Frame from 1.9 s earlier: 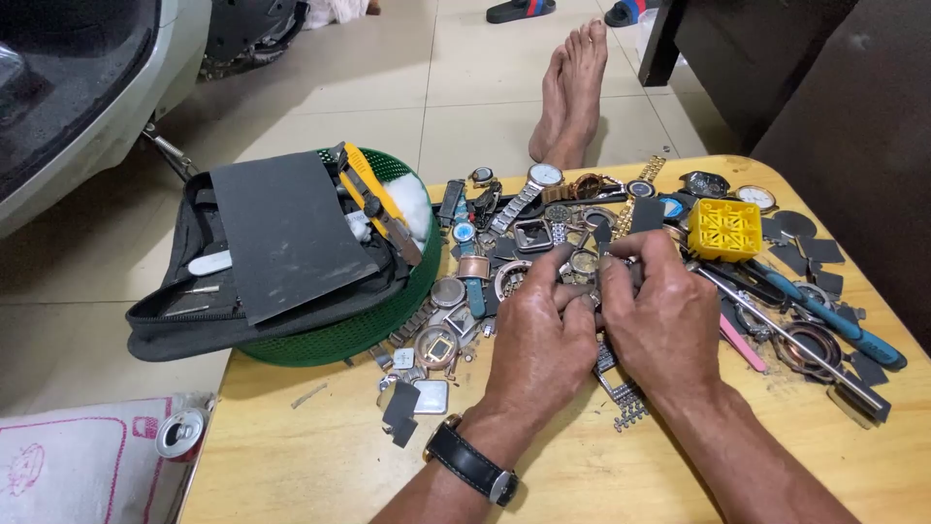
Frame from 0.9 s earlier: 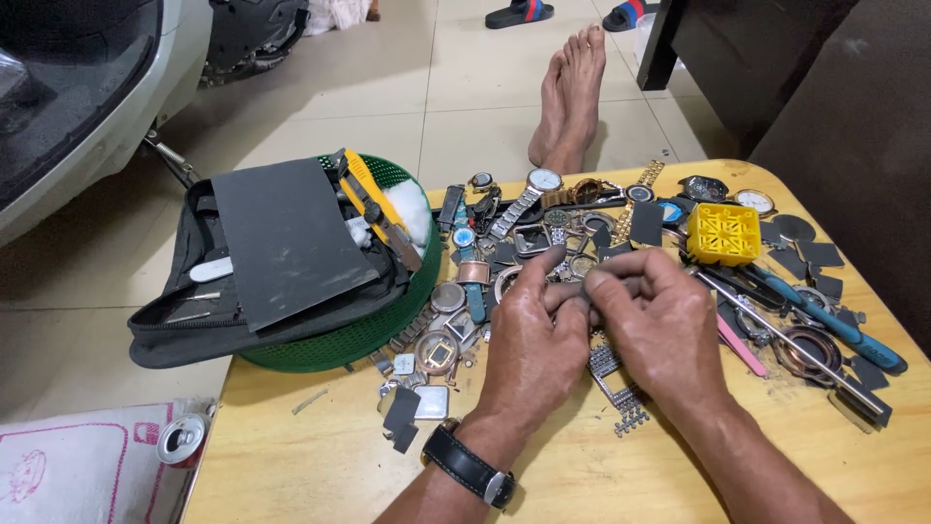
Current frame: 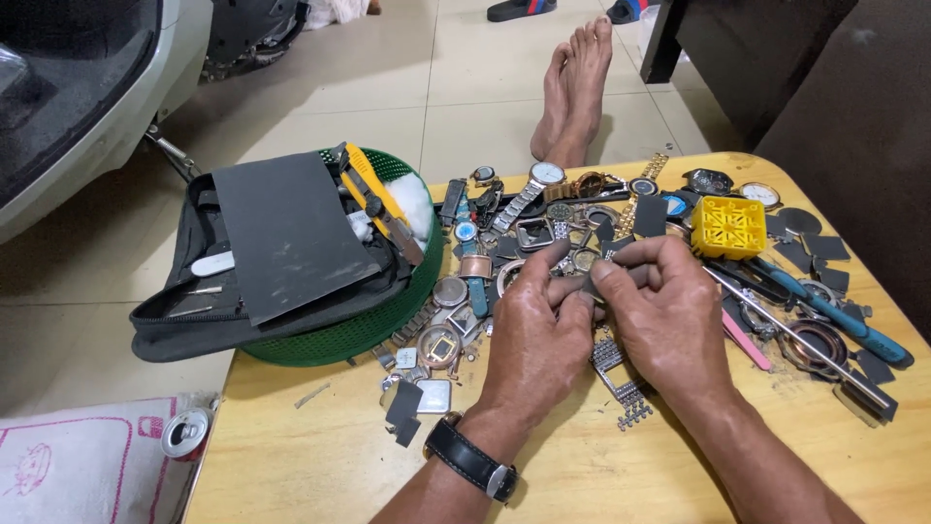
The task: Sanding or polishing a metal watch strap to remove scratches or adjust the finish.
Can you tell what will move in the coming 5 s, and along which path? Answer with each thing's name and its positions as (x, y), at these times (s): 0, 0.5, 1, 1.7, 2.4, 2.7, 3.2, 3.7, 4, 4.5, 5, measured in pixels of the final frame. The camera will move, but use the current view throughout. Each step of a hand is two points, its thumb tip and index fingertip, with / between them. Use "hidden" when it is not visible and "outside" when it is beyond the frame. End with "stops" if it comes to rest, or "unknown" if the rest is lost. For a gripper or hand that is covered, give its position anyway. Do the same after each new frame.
small dark sandpaper piece: (594, 285) (598, 281) (599, 275) (601, 266) hidden hidden hidden (602, 277) (595, 276) hidden hidden
right hand: (611, 267)/(623, 256) (616, 267)/(618, 256) (618, 267)/(613, 258) (615, 263)/(615, 248) (606, 254)/(619, 261) (608, 254)/(619, 261) (601, 268)/(609, 271) (615, 256)/(620, 254) (615, 275)/(619, 266) (620, 279)/(617, 262) (628, 276)/(604, 262)

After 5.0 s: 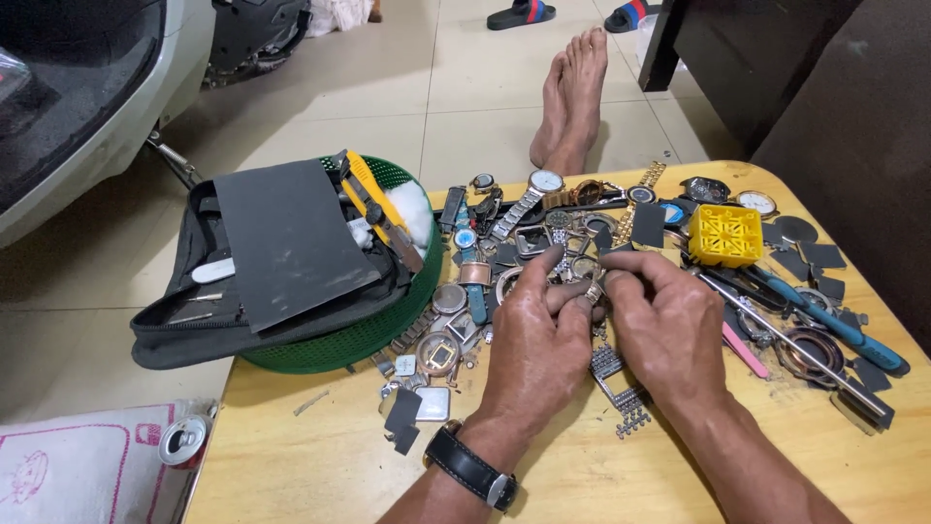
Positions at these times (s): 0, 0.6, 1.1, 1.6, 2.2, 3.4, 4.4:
small dark sandpaper piece: hidden hidden (616, 268) (618, 283) (602, 291) (592, 292) (601, 283)
right hand: (628, 279)/(604, 264) (627, 280)/(603, 268) (635, 268)/(630, 238) (624, 262)/(631, 258) (622, 266)/(630, 265) (610, 266)/(611, 264) (622, 260)/(619, 259)

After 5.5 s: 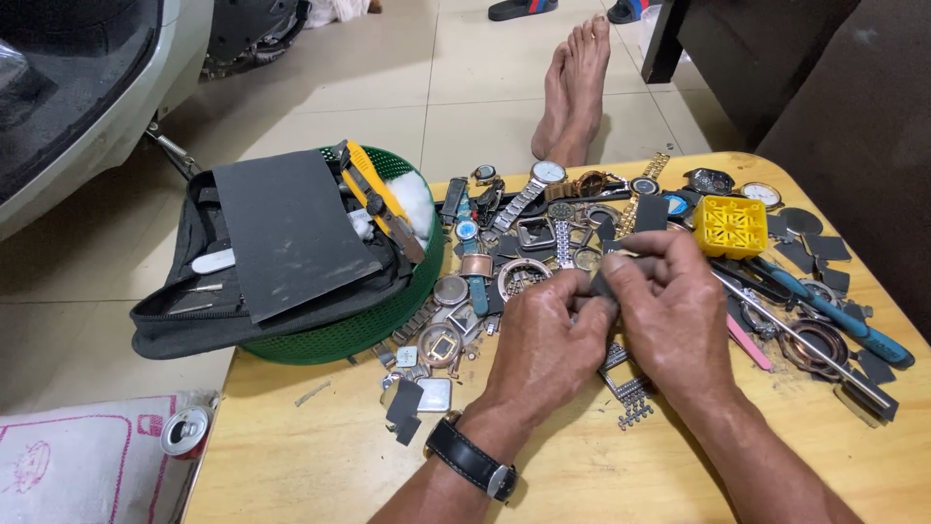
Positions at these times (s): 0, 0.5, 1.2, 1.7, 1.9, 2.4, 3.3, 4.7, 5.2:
silver metal link watch strap with square case: (614, 354) (622, 297) (606, 349) (606, 355) (600, 300) (591, 294) (604, 294) (607, 360) (612, 354)
small dark sandpaper piece: (604, 285) (631, 268) (599, 297) (599, 288) (609, 275) (618, 271) (605, 275) hidden (602, 285)
left hand: (596, 311)/(611, 308) (604, 314)/(616, 305) (582, 307)/(571, 246) (587, 304)/(571, 242) (584, 307)/(564, 242) (598, 306)/(590, 267) (583, 303)/(611, 309) (594, 292)/(614, 300) (596, 303)/(614, 303)
right hand: (620, 261)/(634, 242) (655, 244)/(670, 233) (600, 272)/(633, 231) (609, 258)/(618, 248) (620, 254)/(640, 239) (639, 245)/(646, 237) (624, 247)/(627, 249) (601, 257)/(610, 267) (613, 260)/(630, 246)

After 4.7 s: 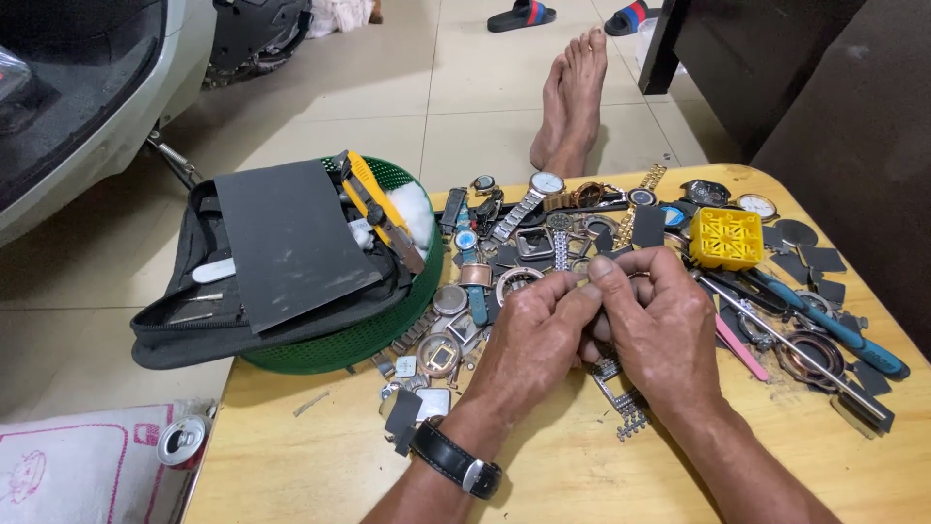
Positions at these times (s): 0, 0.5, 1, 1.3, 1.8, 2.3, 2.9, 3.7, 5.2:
silver metal link watch strap with square case: (605, 364) (610, 358) (606, 338) (603, 338) (603, 351) stops
left hand: (592, 296)/(612, 304) (594, 307)/(612, 307) (590, 308)/(609, 306) (583, 303)/(603, 301) (582, 301)/(601, 302) (577, 303)/(599, 307) (570, 295)/(593, 296) (575, 305)/(595, 295) (590, 312)/(602, 299)
right hand: (599, 262)/(608, 272) (611, 264)/(628, 250) (625, 259)/(643, 229) (614, 268)/(634, 233) (607, 265)/(621, 241) (608, 271)/(619, 246) (616, 252)/(624, 238) (594, 264)/(614, 235) (595, 256)/(597, 242)

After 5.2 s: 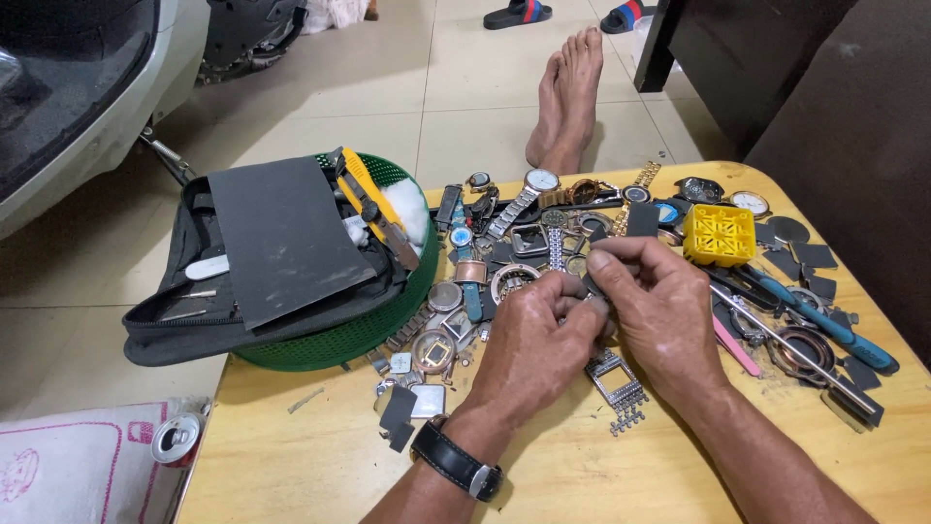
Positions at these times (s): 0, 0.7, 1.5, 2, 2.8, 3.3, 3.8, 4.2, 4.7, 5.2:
silver metal link watch strap with square case: (599, 357) (596, 297) (610, 293) (596, 352) (599, 294) (613, 283) (590, 298) (587, 316) stops
small dark sandpaper piece: (595, 285) (601, 272) (613, 257) (592, 285) (616, 262) (615, 263) (595, 280) (580, 293) (580, 288) (598, 295)
left hand: (589, 315)/(601, 301) (586, 309)/(598, 295) (588, 313)/(605, 304) (572, 301)/(591, 295) (592, 321)/(576, 277) (594, 300)/(597, 287) (584, 313)/(600, 297) (582, 303)/(592, 299) (569, 304)/(592, 289) (574, 308)/(591, 290)
right hand: (594, 258)/(597, 244) (608, 258)/(623, 231) (625, 243)/(636, 230) (596, 272)/(613, 232) (630, 255)/(627, 237) (644, 244)/(632, 232) (606, 269)/(607, 235) (588, 287)/(597, 240) (588, 267)/(607, 239) (604, 266)/(609, 239)

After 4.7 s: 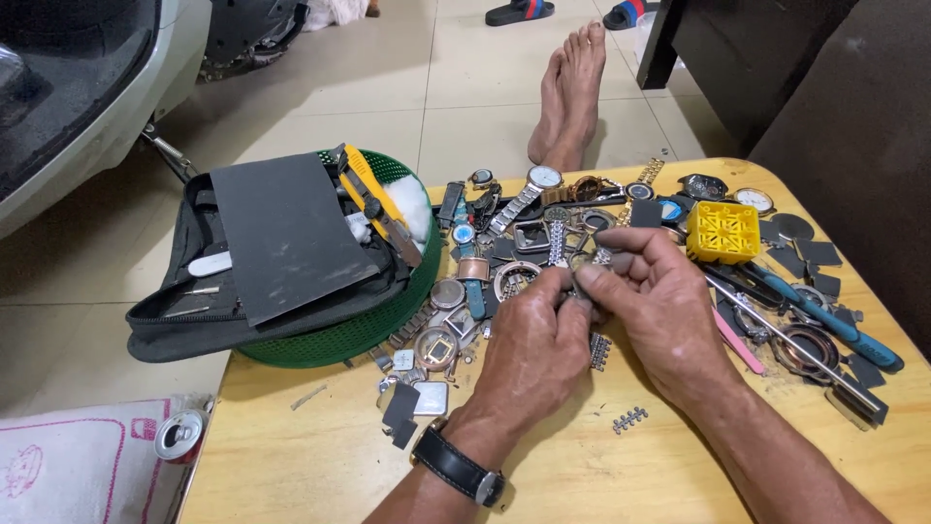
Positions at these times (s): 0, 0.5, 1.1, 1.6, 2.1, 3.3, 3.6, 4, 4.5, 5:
silver metal link watch strap with square case: (588, 313) (592, 316) (598, 338) (598, 341) (584, 296) (580, 292) (598, 337) (593, 300) (582, 289) (591, 298)
small dark sandpaper piece: (580, 285) (599, 293) (594, 290) (586, 285) (597, 285) (590, 285) (588, 285) (592, 277) (593, 288) (596, 278)
left hand: (570, 301)/(593, 287) (574, 306)/(592, 287) (579, 309)/(589, 306) (573, 305)/(593, 309) (571, 309)/(597, 291) (570, 305)/(592, 282) (581, 308)/(596, 294) (587, 315)/(602, 301) (574, 306)/(590, 290) (582, 311)/(595, 294)
right hand: (589, 264)/(607, 236) (604, 264)/(610, 236) (597, 275)/(591, 254) (592, 265)/(603, 249) (601, 266)/(606, 238) (593, 268)/(612, 234) (597, 260)/(613, 252) (595, 257)/(605, 244) (593, 265)/(608, 228) (600, 253)/(613, 238)

